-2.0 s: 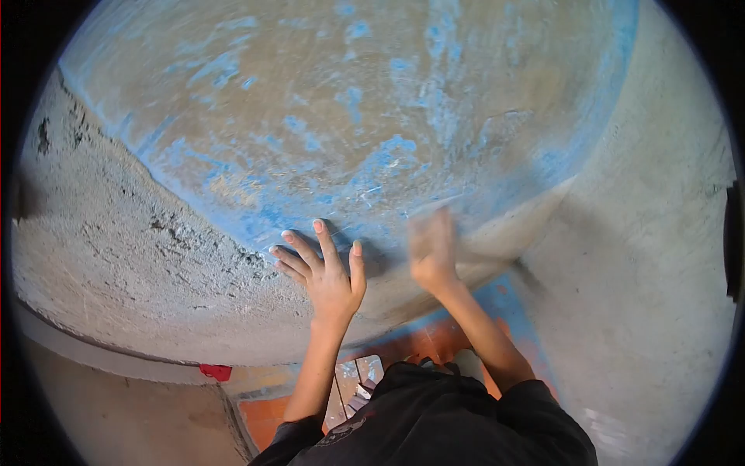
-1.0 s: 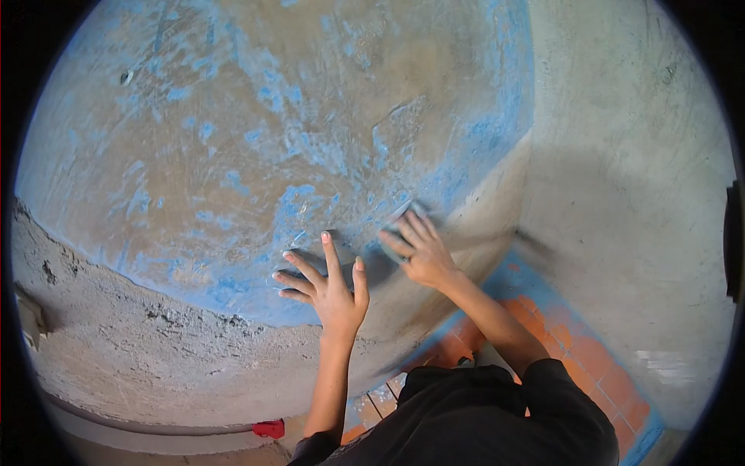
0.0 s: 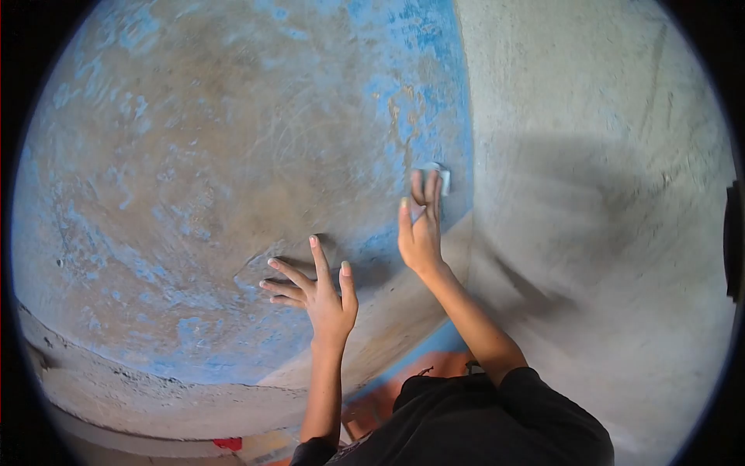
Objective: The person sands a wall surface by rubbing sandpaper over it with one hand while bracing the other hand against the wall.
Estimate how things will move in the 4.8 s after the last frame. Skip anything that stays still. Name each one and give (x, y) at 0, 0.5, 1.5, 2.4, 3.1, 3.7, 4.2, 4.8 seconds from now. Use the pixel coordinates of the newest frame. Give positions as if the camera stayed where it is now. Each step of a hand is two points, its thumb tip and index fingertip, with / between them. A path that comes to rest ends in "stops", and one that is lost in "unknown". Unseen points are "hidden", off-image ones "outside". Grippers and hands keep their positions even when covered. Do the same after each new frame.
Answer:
folded sheet of sandpaper: (431, 184) (425, 117) (402, 191) (282, 259) (232, 338) (290, 327) (317, 304) (367, 222)
left hand: (345, 267)/(315, 240) (372, 232)/(336, 209) (374, 244)/(341, 226) unknown
right hand: (388, 218)/(392, 186) (400, 165)/(393, 120) (400, 214)/(381, 182) (289, 290)/(264, 267) (250, 342)/(218, 333) (285, 343)/(274, 322) (305, 322)/(298, 302) (368, 242)/(353, 211)

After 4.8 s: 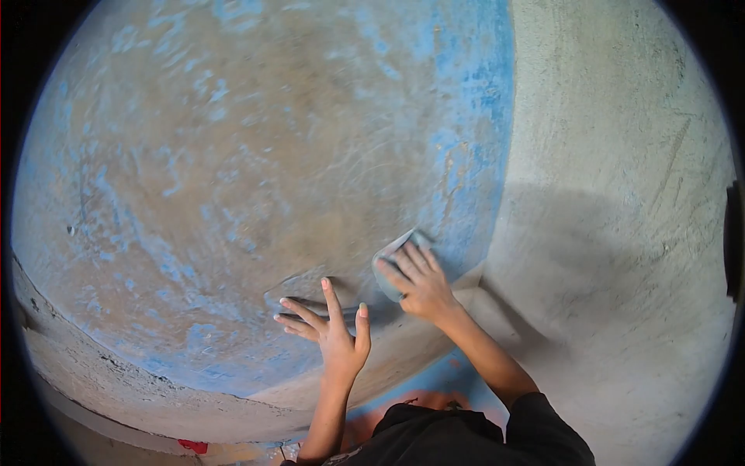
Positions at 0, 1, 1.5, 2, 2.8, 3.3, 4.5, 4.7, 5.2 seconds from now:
folded sheet of sandpaper: (402, 261) (455, 261) (423, 284) (283, 343) (333, 347) (329, 360) (335, 359) (428, 306) (454, 280)
left hand: (363, 310)/(326, 282) (385, 308)/(362, 282) (312, 351)/(291, 326) (237, 383)/(212, 364) (245, 384)/(217, 362) (268, 382)/(250, 356) (296, 379)/(279, 350) (311, 370)/(293, 339) (379, 319)/(359, 286)
right hand: (398, 279)/(391, 248) (429, 282)/(438, 254) (399, 294)/(417, 270) (278, 361)/(263, 342) (307, 349)/(333, 334) (307, 367)/(323, 351) (320, 358)/(342, 343) (404, 310)/(416, 298) (432, 284)/(448, 275)

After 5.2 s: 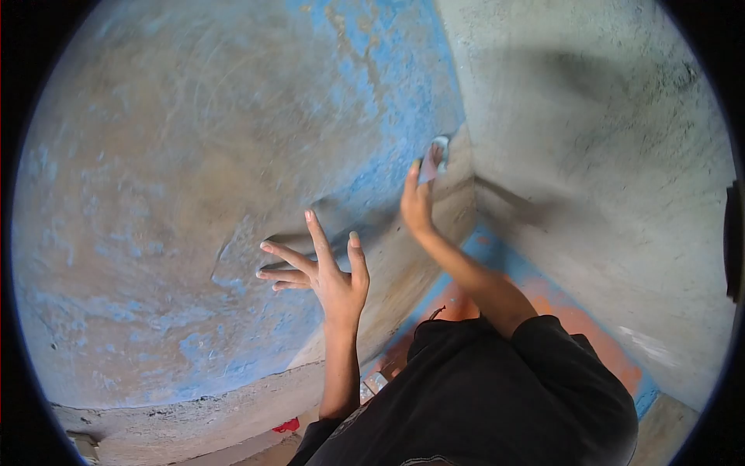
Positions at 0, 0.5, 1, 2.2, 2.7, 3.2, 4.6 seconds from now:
folded sheet of sandpaper: (434, 157) (442, 143) (418, 162) (193, 313) (218, 360) (207, 365) (252, 359)
left hand: (354, 240)/(311, 214) (397, 170)/(361, 144) (393, 191)/(361, 168) (257, 374)/(225, 370) (269, 381)/(234, 376) unknown
right hand: (409, 172)/(425, 154) (418, 160)/(432, 133) (402, 189)/(404, 151) (218, 336)/(183, 314) (240, 375)/(203, 361) (225, 381)/(193, 364) (264, 371)/(238, 355)

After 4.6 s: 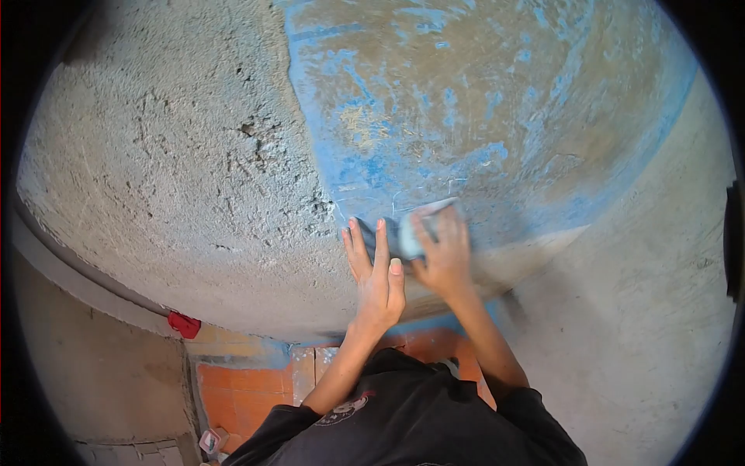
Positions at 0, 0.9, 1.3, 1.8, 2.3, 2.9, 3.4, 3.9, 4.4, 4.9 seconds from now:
folded sheet of sandpaper: (428, 227) (480, 238) (529, 227) (581, 218) (609, 199) (591, 203) (581, 193) (584, 155) (521, 156) (498, 198)
left hand: (396, 262)/(378, 223) (422, 265)/(410, 224) (449, 258)/(433, 219) (544, 232)/(526, 199) (586, 225)/(574, 200) (585, 221)/(574, 198) (559, 218)/(545, 193) (495, 223)/(478, 195) (405, 250)/(389, 218) (403, 255)/(389, 220)
right hand: (415, 249)/(420, 211) (457, 245)/(476, 218) (495, 228)/(517, 210) (550, 218)/(569, 204) (588, 208)/(604, 192) (576, 211)/(595, 189) (561, 211)/(577, 182) (549, 171)/(573, 141) (473, 169)/(507, 134) (461, 204)/(488, 178)

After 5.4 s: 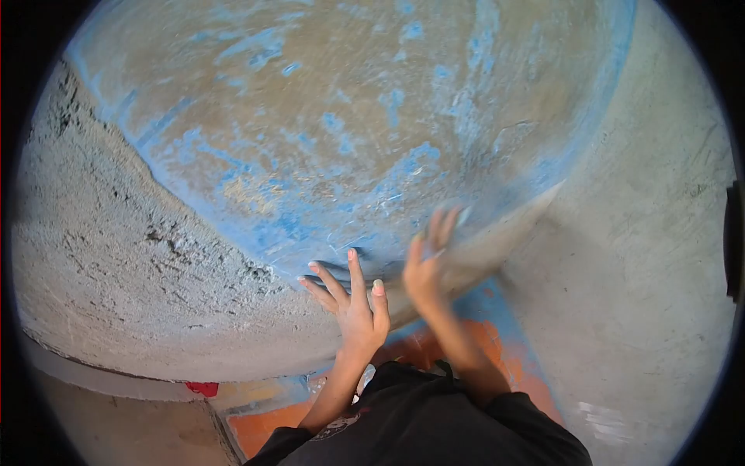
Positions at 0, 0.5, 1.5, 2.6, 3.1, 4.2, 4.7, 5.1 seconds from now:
folded sheet of sandpaper: (445, 227) (459, 235) (560, 165) (548, 71) (425, 5) (389, 260) (420, 257) (498, 207)
left hand: (376, 285)/(349, 253) (407, 266)/(383, 233) (544, 177)/(528, 149) (471, 196)/(442, 172) (343, 250)/(299, 227) (353, 267)/(301, 243) (393, 258)/(349, 223) (426, 242)/(387, 204)
right hand: (410, 240)/(433, 213) (435, 239)/(457, 218) (545, 170)/(554, 147) (533, 111)/(538, 61) (417, 96)/(370, 29) (368, 282)/(367, 252) (395, 272)/(417, 246) (472, 213)/(492, 194)

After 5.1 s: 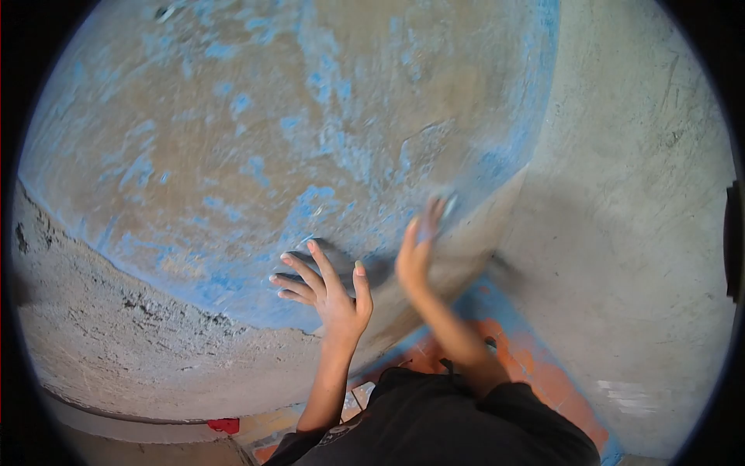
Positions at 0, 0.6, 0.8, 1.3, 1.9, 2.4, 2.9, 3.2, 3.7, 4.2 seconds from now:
folded sheet of sandpaper: (436, 214) (529, 102) (501, 91) (531, 5) (456, 29) outside (171, 218) (141, 223) (97, 140) (263, 184)
left hand: (358, 268)/(309, 242) (455, 171)/(424, 136) (471, 140)/(450, 104) (460, 92)/(437, 53) (394, 144)/(360, 108) (281, 223)/(235, 195) (232, 288)/(181, 267) (240, 296)/(186, 276) (249, 297)/(189, 281) (278, 281)/(216, 255)
right hand: (408, 227)/(429, 202) (500, 114)/(516, 86) (496, 115)/(487, 87) (514, 33)/outside (463, 66)/(441, 27) (359, 26)/outside (206, 214)/(143, 222) (175, 235)/(126, 250) (139, 197)/(84, 193) (294, 207)/(232, 208)

